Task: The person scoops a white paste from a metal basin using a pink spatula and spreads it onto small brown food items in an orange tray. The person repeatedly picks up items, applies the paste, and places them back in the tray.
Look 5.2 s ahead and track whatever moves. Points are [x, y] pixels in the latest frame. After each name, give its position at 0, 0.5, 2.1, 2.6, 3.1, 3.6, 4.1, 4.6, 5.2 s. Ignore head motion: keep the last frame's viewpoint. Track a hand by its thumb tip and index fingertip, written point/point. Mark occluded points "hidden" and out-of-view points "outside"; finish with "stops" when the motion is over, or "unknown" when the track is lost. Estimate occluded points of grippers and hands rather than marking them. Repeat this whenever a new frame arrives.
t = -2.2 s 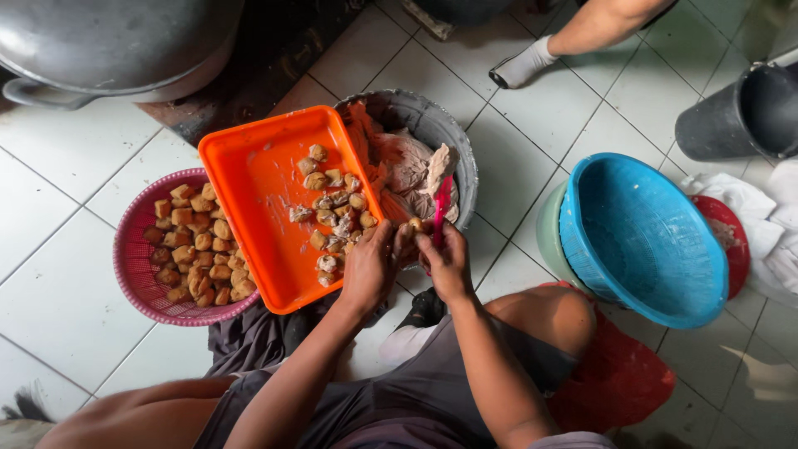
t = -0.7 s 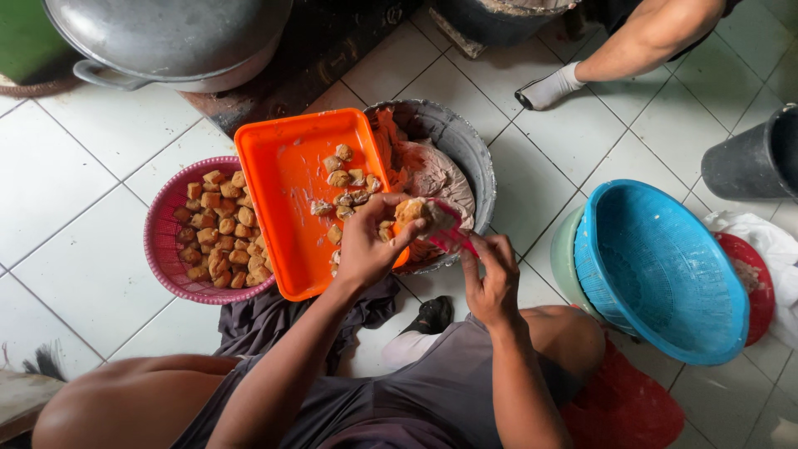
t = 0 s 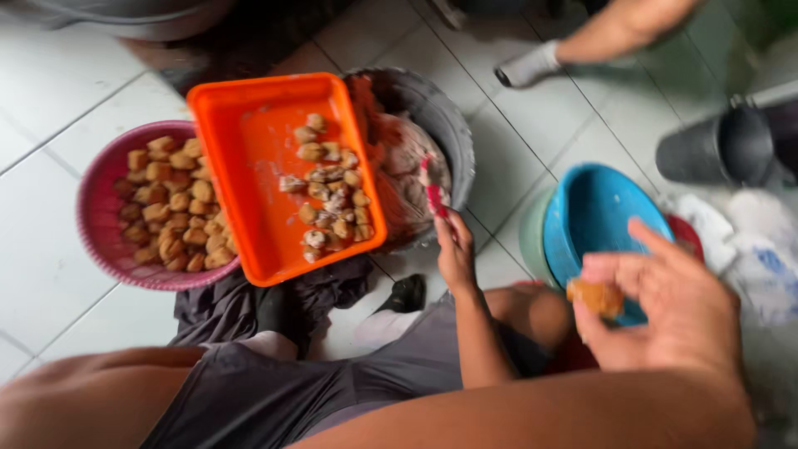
pink spatula: [433, 195] [490, 217] [472, 205] [454, 202] [412, 194] [435, 194] [434, 210] [406, 210] [426, 218]
fried tofu piece: hidden hidden hidden hidden [359, 205] [387, 236] [368, 206] [382, 213] [363, 207]
left hand: [521, 334]/[550, 297] [395, 299]/[399, 248] unknown
right hand: [444, 213]/[437, 209] [489, 220]/[475, 211] [473, 213]/[450, 208] [453, 214]/[434, 212] [396, 223]/[393, 223] [414, 224]/[408, 225] [436, 229]/[409, 239] [419, 238]/[408, 227] [441, 231]/[442, 220]

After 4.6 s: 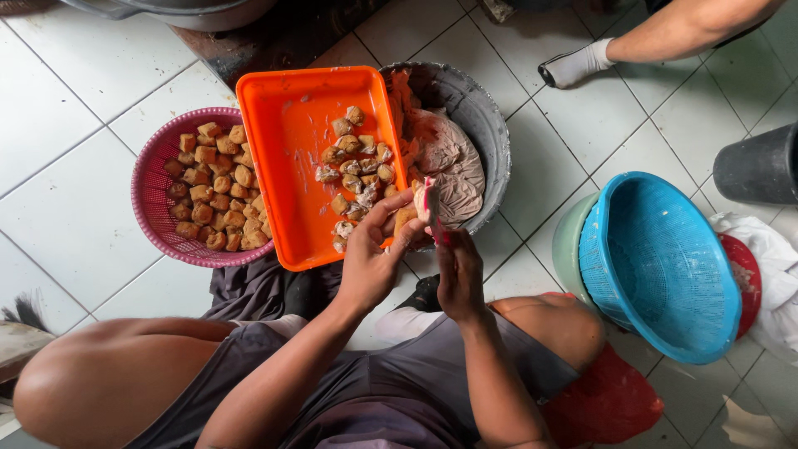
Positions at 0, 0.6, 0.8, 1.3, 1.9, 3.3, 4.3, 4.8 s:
pink spatula: [431, 215] [452, 223] [504, 213] [504, 198] [445, 145] [461, 117] [483, 219] [486, 217]
fried tofu piece: [407, 215] [386, 207] [338, 173] [373, 132] stops
left hand: [418, 228]/[415, 193] [398, 218]/[381, 197] [362, 197]/[346, 179] [302, 128]/[282, 103] [248, 229]/[227, 225] [214, 187]/[216, 194] [451, 250]/[446, 248] [438, 258]/[444, 253]
right hand: [444, 245]/[433, 232] [468, 237]/[469, 225] [497, 231]/[481, 226] [506, 213]/[484, 209] [449, 149]/[450, 152] [459, 149]/[454, 146] [448, 263]/[458, 249] [459, 252]/[459, 244]

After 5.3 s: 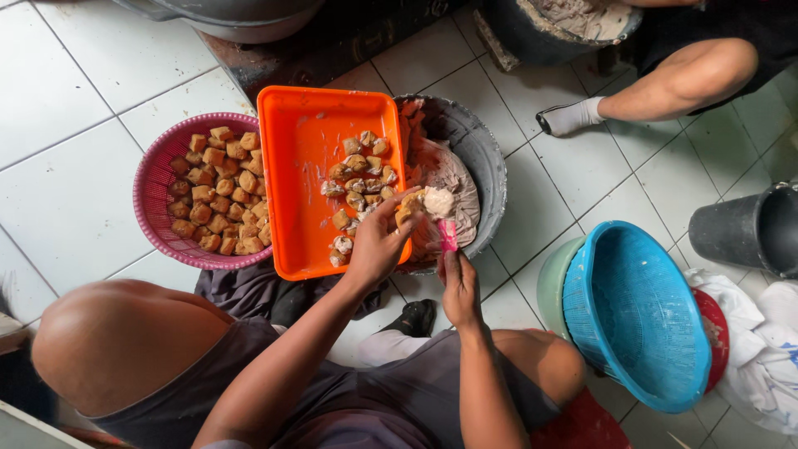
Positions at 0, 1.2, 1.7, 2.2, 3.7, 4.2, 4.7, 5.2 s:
pink spatula: [445, 231] [443, 235] [432, 261] [442, 252] [496, 214] [506, 216] [490, 213] [454, 232]
fried tofu piece: [410, 207] [402, 200] [410, 200] [314, 181] [396, 125] stops
fried tofu piece: hidden hidden hidden hidden [439, 213] [467, 240] [448, 253] [429, 218]
left hand: [418, 221]/[415, 195] [402, 202]/[403, 182] [428, 221]/[419, 199] [323, 179]/[323, 180] [423, 210]/[433, 190] [457, 254]/[462, 230] [436, 244]/[445, 242] [429, 218]/[423, 214]
right hand: [451, 251]/[431, 249] [457, 253]/[460, 242] [434, 276]/[414, 272] [447, 271]/[431, 269] [452, 238]/[460, 236] [462, 248]/[464, 236] [466, 253]/[461, 242] [457, 258]/[430, 253]

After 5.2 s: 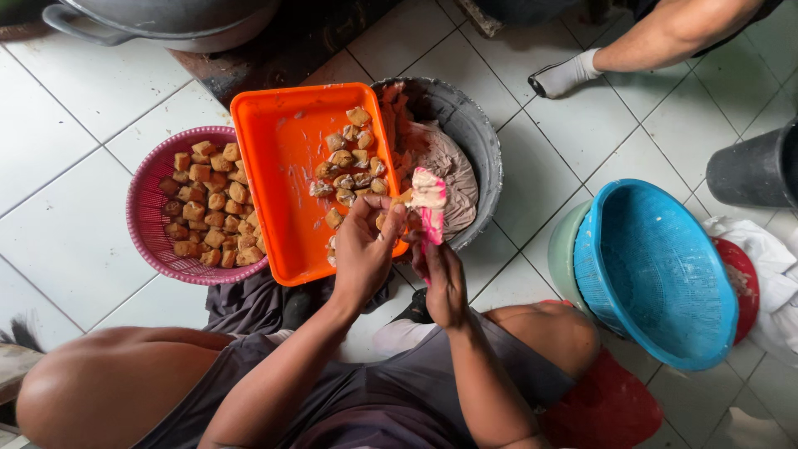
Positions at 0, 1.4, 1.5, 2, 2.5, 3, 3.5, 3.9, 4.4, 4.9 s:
pink spatula: [430, 220] [441, 222] [420, 237] [439, 222] [465, 232] [448, 165] [430, 178] [427, 163] [424, 130] [431, 173]
fried tofu piece: [399, 210] [377, 212] [368, 217] [372, 198] [333, 154] [345, 111] stops
left hand: [398, 210]/[393, 206] [382, 220]/[380, 196] [384, 226]/[382, 200] [374, 216]/[368, 202] [328, 157]/[331, 148] [245, 233]/[215, 226] [256, 234]/[241, 234] [262, 250]/[251, 251] [258, 281]/[252, 274] [299, 177]/[298, 167]
right hand: [436, 246]/[410, 244] [449, 245]/[447, 233] [440, 253]/[438, 237] [449, 252]/[430, 251] [469, 249]/[448, 246] [448, 179]/[439, 173] [429, 172]/[423, 166] [429, 155]/[424, 156] [428, 147]/[419, 141] [412, 212]/[410, 216]

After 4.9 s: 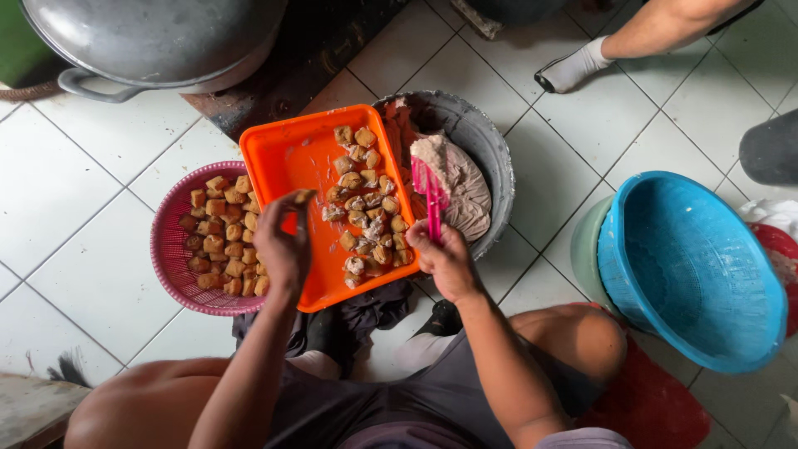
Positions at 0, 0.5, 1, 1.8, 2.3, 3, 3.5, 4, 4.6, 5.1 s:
pink spatula: [430, 193] [430, 214] [417, 221] [427, 232] [425, 237] [433, 246] [398, 261] [451, 249] [446, 234] [439, 229]
fried tofu piece: [303, 197] [403, 239] [391, 252] [370, 228] [384, 240] [355, 237] [372, 272] [331, 196] [324, 147] [324, 147]
left hand: [302, 208]/[300, 199] [403, 258]/[393, 240] [390, 251]/[394, 237] [364, 233]/[367, 234] [385, 270]/[375, 218] [356, 253]/[349, 233] [383, 281]/[371, 262] [341, 202]/[331, 195] [205, 226]/[183, 219] [209, 248]/[191, 245]
right hand: [414, 234]/[413, 237] [407, 252]/[407, 241] [396, 270]/[403, 253] [430, 257]/[417, 257] [447, 254]/[442, 245] [458, 263]/[458, 255] [435, 294]/[423, 293] [461, 270]/[442, 273] [451, 264]/[430, 270] [435, 265]/[421, 271]

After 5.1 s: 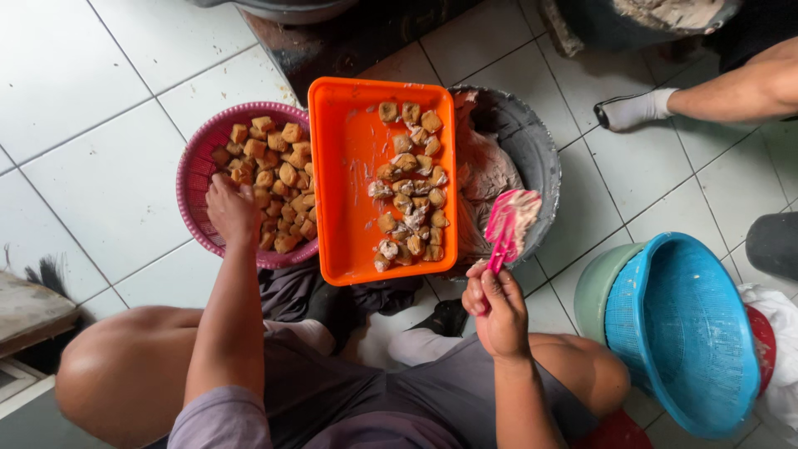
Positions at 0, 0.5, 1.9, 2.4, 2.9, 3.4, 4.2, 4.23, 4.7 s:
pink spatula: [504, 237] [505, 227] [479, 265] [491, 273] [513, 267] [493, 271] [492, 247] [497, 245] [538, 244]
fried tofu piece: hidden [462, 252] [439, 252] [466, 280] [497, 275] [461, 241] [419, 214] [414, 207] [388, 207]
left hand: [247, 186]/[229, 177] [459, 279]/[466, 252] [456, 246]/[450, 243] [464, 274]/[475, 229] [485, 302]/[473, 226] [476, 257]/[461, 232] [427, 231]/[410, 208] [422, 226]/[406, 205] [390, 209]/[374, 177]
right hand: [489, 272]/[472, 274] [454, 263]/[466, 257] [488, 294]/[461, 294] [502, 295]/[499, 280] [521, 296]/[526, 283] [510, 297]/[523, 286] [504, 284]/[495, 272] [507, 282]/[497, 270] [538, 267]/[518, 259]

